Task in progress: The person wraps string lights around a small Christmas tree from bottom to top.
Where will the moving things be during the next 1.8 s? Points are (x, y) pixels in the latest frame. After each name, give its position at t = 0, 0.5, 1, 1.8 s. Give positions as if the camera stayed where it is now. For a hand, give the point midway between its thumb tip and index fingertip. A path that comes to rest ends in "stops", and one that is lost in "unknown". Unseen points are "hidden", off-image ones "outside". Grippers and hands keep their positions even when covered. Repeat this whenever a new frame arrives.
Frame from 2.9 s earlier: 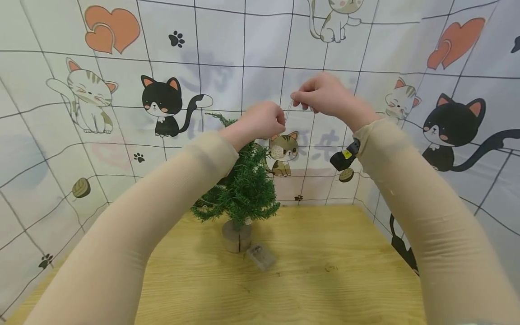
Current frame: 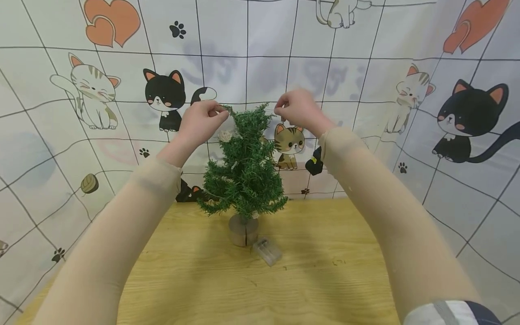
string lights with white woven balls: (226, 135) (219, 131) (223, 127) (224, 120)
left hand: (229, 112) (209, 158) (209, 183) (235, 178)
right hand: (277, 110) (263, 134) (262, 142) (274, 153)

